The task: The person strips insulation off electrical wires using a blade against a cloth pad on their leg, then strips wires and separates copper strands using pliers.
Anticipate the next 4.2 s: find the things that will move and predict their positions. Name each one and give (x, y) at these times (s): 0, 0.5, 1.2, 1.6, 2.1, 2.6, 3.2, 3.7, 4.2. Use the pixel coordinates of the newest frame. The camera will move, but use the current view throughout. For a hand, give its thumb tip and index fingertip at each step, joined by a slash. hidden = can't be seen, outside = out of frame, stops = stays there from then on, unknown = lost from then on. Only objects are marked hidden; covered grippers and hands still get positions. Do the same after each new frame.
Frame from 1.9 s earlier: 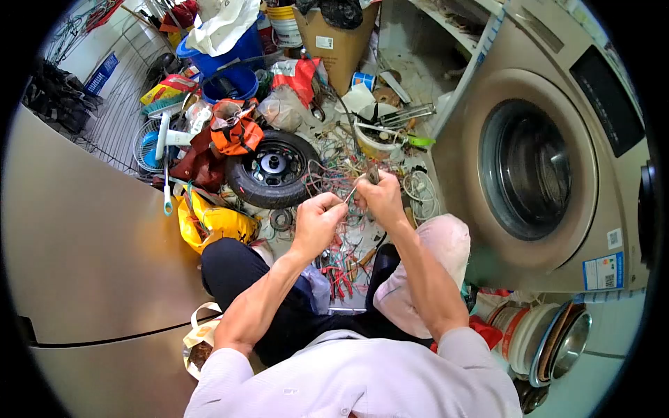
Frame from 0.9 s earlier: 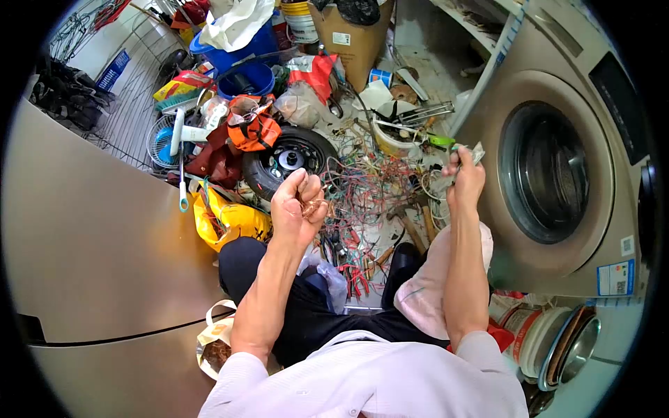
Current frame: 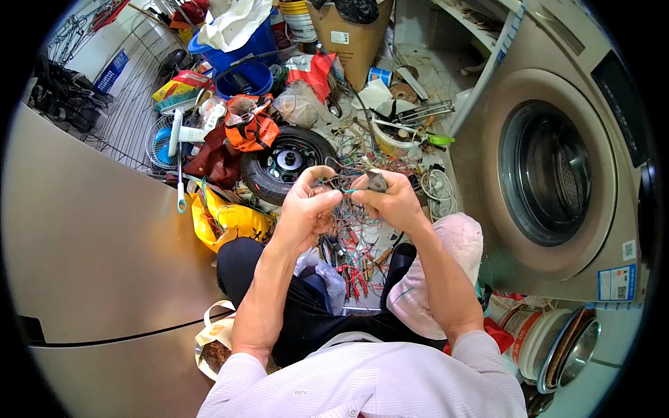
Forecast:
small gray metal blade: (376, 182) (370, 185) (375, 185) (372, 185) (365, 201) (448, 153) (384, 173) (372, 184) (409, 160)
green insulated wire: (349, 192) (343, 192) (346, 193) (341, 193) (347, 199) (372, 197) (358, 194) (350, 214) (344, 209)
bundle of bare copper strands: (327, 215) (325, 223) (328, 212) (326, 221) (328, 229) (331, 237) (329, 225) (336, 227) (334, 222)
left hand: (334, 188)/(330, 179) (340, 197)/(341, 195) (346, 202)/(346, 200) (337, 201)/(340, 199) (345, 204)/(345, 199) (345, 223)/(341, 226) (338, 208)/(338, 208) (345, 201)/(347, 207) (337, 195)/(335, 206)
right hand: (354, 195)/(357, 194) (349, 192)/(350, 194) (354, 196)/(355, 198) (347, 198)/(348, 198) (352, 200)/(354, 196) (430, 144)/(426, 151) (366, 179)/(362, 165) (351, 193)/(353, 199) (400, 154)/(399, 157)

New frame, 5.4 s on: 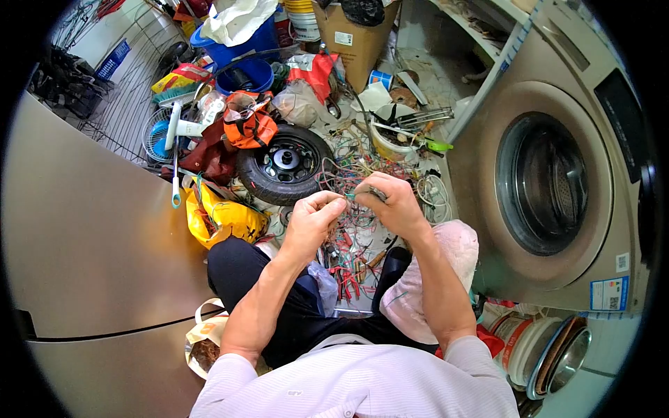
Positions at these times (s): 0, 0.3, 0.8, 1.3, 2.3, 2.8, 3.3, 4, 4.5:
small gray metal blade: (376, 193) (367, 199) (367, 192) (451, 159) (382, 189) (369, 200) (368, 202) (433, 168) (379, 182)
green insulated wire: (349, 198) (346, 199) (351, 201) (352, 203) (354, 189) (347, 199) (345, 201) (373, 184) (350, 183)
bundle of bare copper strands: (331, 225) (336, 230) (344, 237) (324, 231) (329, 214) (332, 225) (330, 224) (326, 221) (330, 216)
left hand: (343, 205)/(347, 204) (343, 205)/(347, 203) (349, 202)/(352, 204) (338, 201)/(344, 201) (339, 201)/(343, 199) (339, 200)/(344, 206) (343, 205)/(343, 209) (332, 192)/(334, 203) (331, 194)/(330, 206)
right hand: (359, 198)/(359, 191) (354, 202)/(351, 193) (357, 197)/(356, 192) (434, 155)/(431, 157) (361, 194)/(362, 183) (355, 202)/(354, 193) (351, 204)/(349, 203) (417, 170)/(413, 175) (355, 192)/(355, 175)

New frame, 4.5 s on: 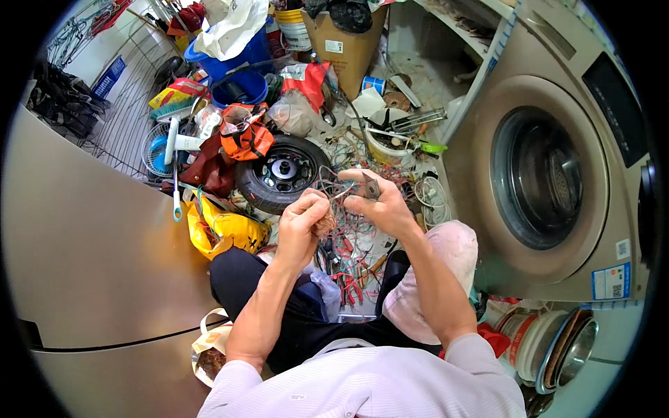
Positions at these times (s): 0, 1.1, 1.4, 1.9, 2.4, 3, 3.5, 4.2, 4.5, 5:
small gray metal blade: (371, 187) (369, 196) (366, 201) (367, 200) (362, 206) (427, 167) (383, 194) (364, 209) (366, 206) (403, 175)
green insulated wire: (343, 190) (347, 206) (345, 208) (345, 207) (346, 205) (383, 196) (357, 207) (343, 211) (348, 213) (366, 202)
bundle of bare copper strands: (324, 223) (332, 229) (335, 232) (329, 233) hidden hidden hidden hidden hidden (342, 245)
left hand: (324, 201)/(324, 213) (341, 216)/(341, 213) (337, 214)/(339, 216) (338, 214)/(345, 214) (342, 212)/(347, 207) (344, 219)/(347, 219) (335, 215)/(342, 214) (340, 215)/(342, 215) (341, 217)/(342, 218) (347, 221)/(351, 224)
right hand: (348, 199)/(347, 182) (352, 210)/(353, 200) (355, 213)/(354, 205) (351, 208)/(349, 201) (349, 209)/(345, 198) (411, 165)/(408, 168) (367, 194)/(358, 178) (352, 215)/(350, 207) (354, 216)/(352, 213) (385, 185)/(383, 187)

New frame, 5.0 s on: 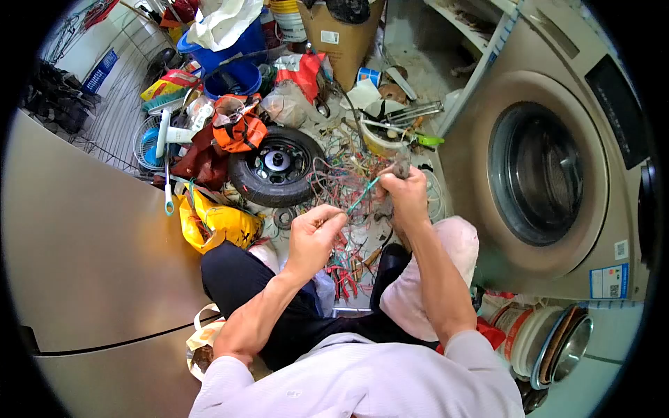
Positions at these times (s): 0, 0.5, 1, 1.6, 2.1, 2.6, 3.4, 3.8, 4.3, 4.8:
small gray metal blade: (401, 167) (463, 152) (345, 193) (361, 187) (374, 173) (359, 183) (344, 197) (363, 172) (366, 181) (406, 157)
green insulated wire: (363, 195) (431, 138) (322, 192) (340, 188) (335, 182) (348, 204) (328, 207) (351, 207) (340, 180) (367, 203)
bundle of bare copper strands: (338, 239) (306, 236) (300, 229) (300, 224) (321, 238) (300, 203) (321, 216) (331, 222) hidden hidden
left hand: (343, 215)/(347, 218) (310, 212)/(314, 213) (303, 200)/(309, 203) (298, 192)/(304, 197) (329, 214)/(331, 217) (289, 185)/(293, 192) (330, 213)/(331, 221) (333, 200)/(337, 209) (332, 202)/(334, 211) (339, 223)/(342, 235)
right hand: (382, 177)/(380, 180) (444, 148)/(445, 150) (328, 209)/(323, 194) (341, 195)/(339, 191) (354, 176)/(354, 176) (342, 187)/(340, 194) (331, 203)/(332, 203) (342, 177)/(340, 184) (346, 189)/(349, 184) (389, 155)/(391, 162)

